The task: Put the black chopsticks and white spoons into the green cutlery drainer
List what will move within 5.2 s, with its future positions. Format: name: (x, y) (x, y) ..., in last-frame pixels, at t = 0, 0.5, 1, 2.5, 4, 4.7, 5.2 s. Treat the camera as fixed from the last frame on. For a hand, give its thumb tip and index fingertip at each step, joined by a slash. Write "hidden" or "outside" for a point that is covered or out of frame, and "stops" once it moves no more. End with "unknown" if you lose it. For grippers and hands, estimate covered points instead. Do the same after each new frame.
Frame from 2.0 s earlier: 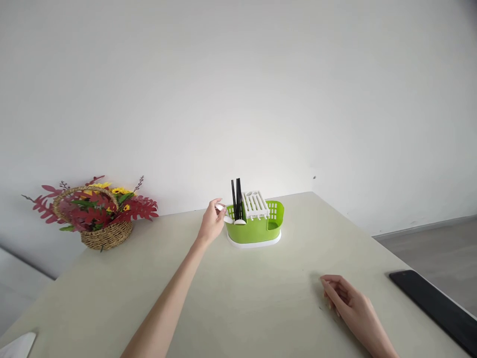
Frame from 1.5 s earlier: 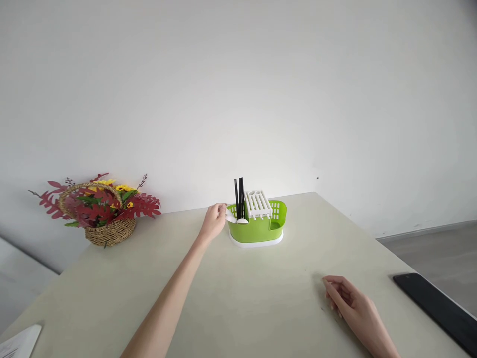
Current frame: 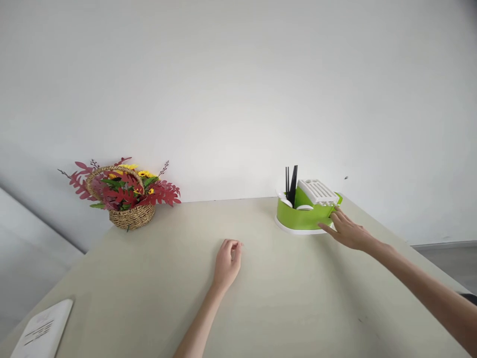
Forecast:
green cutlery drainer: (309, 210) (329, 208) stops
left hand: (241, 244)/(243, 249) (242, 244)/(244, 249) (245, 247)/(247, 252) (248, 253)/(249, 263) (252, 260)/(253, 268) stops
right hand: (320, 221)/(329, 226) (346, 221)/(349, 216) (308, 255)/(305, 259) (288, 244)/(283, 251) (287, 248)/(284, 254) (287, 249)/(284, 255) (306, 242)/(313, 231)

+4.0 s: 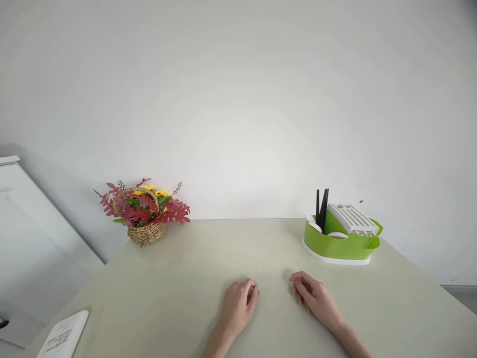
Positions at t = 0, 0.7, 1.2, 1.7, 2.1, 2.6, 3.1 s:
green cutlery drainer: (341, 239) (341, 239) (341, 239) (341, 239) (341, 239) (339, 240) (332, 246)
right hand: (294, 279)/(291, 285) (295, 281)/(292, 286) (315, 274)/(324, 262) (346, 275)/(374, 258) (341, 271)/(364, 253) (344, 260)/(365, 242) (337, 276)/(353, 254)

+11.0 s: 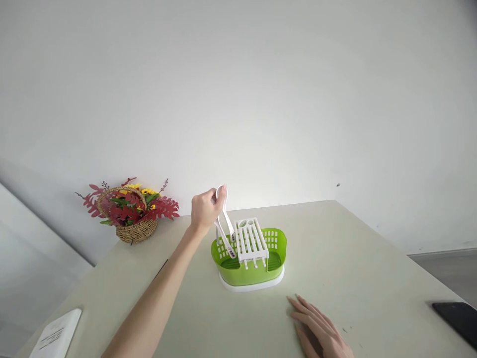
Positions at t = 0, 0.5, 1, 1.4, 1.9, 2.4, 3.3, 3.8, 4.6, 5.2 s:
green cutlery drainer: (250, 259) (250, 259) (250, 259) (250, 259) (250, 259) (250, 259) (250, 254) (200, 231) (184, 236) (183, 239)
white spoons: (225, 225) (181, 218) (173, 289) (172, 300) (174, 308) (180, 305) stops
left hand: (225, 190)/(216, 206) (176, 181)/(172, 203) (192, 243)/(177, 260) (196, 258)/(179, 271) (196, 263)/(188, 278) (193, 258)/(192, 263) (266, 254)/(265, 230) (197, 222)/(202, 209) (188, 232)/(188, 217) (244, 343)/(248, 333)

